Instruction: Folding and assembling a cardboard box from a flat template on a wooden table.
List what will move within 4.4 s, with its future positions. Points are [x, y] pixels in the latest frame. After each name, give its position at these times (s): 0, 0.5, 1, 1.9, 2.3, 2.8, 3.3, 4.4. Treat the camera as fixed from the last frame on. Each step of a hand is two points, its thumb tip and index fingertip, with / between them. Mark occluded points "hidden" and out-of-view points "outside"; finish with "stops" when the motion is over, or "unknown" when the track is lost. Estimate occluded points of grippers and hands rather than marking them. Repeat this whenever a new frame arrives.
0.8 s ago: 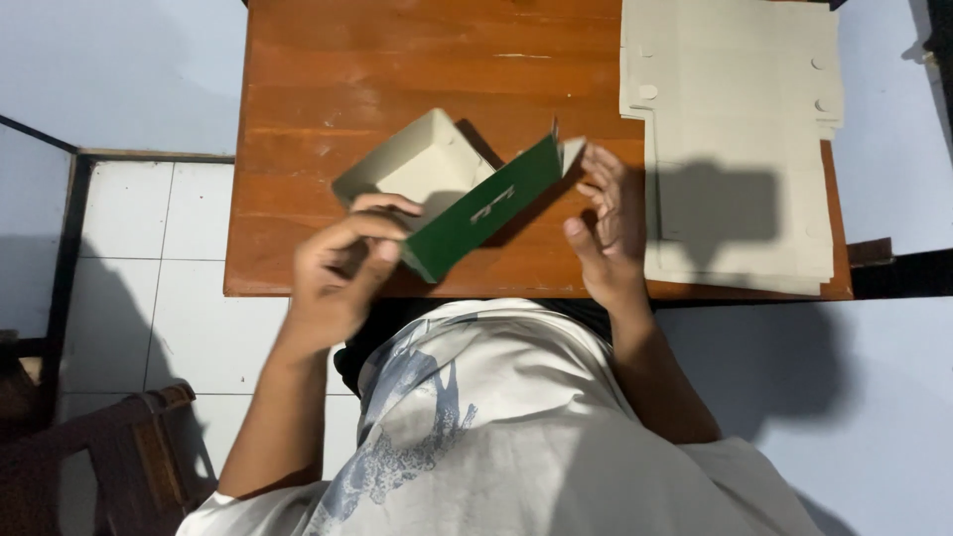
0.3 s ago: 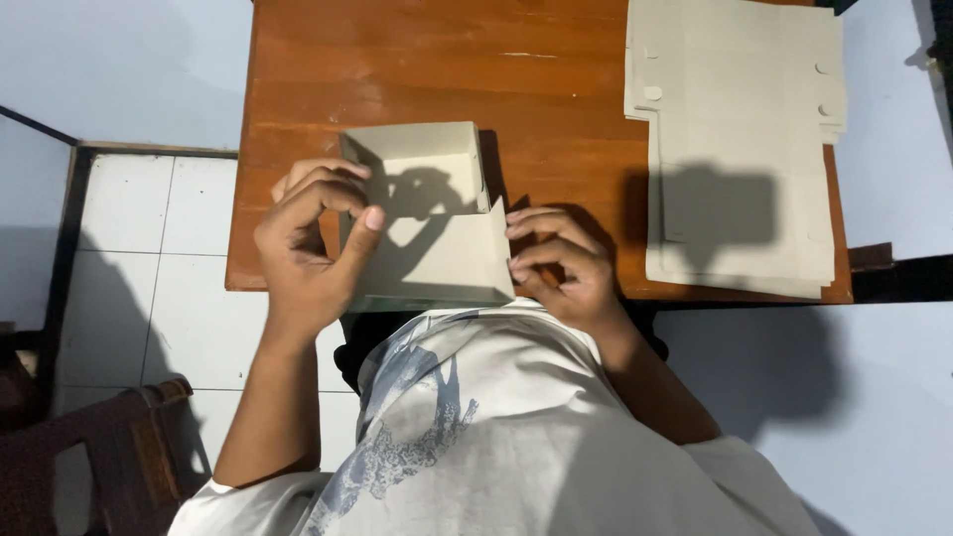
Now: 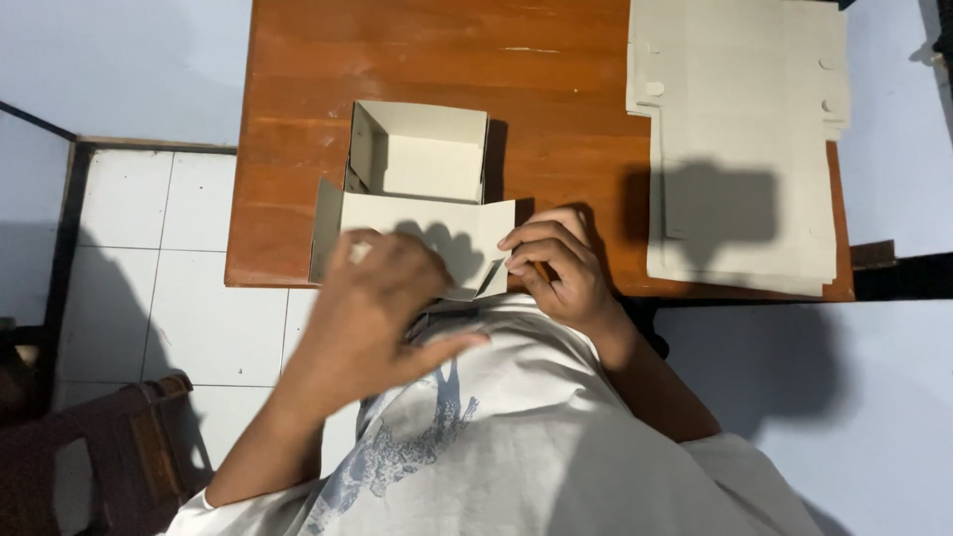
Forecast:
green printed cardboard box: [420, 201] [412, 208] [432, 214] [448, 225] [464, 214] [478, 202] [490, 183] [496, 213]
left hand: [483, 328]/[439, 294] [468, 278]/[455, 284] [480, 293]/[477, 288] [486, 335]/[478, 325] [410, 323]/[440, 317] [381, 169]/[369, 150] [403, 163]/[425, 171] [422, 224]/[442, 207]
right hand: [511, 266]/[512, 265] [493, 287]/[488, 286] [500, 294]/[507, 294] [495, 324]/[496, 309] [490, 338]/[483, 311] [515, 132]/[510, 152] [560, 158]/[557, 121] [561, 221]/[536, 178]

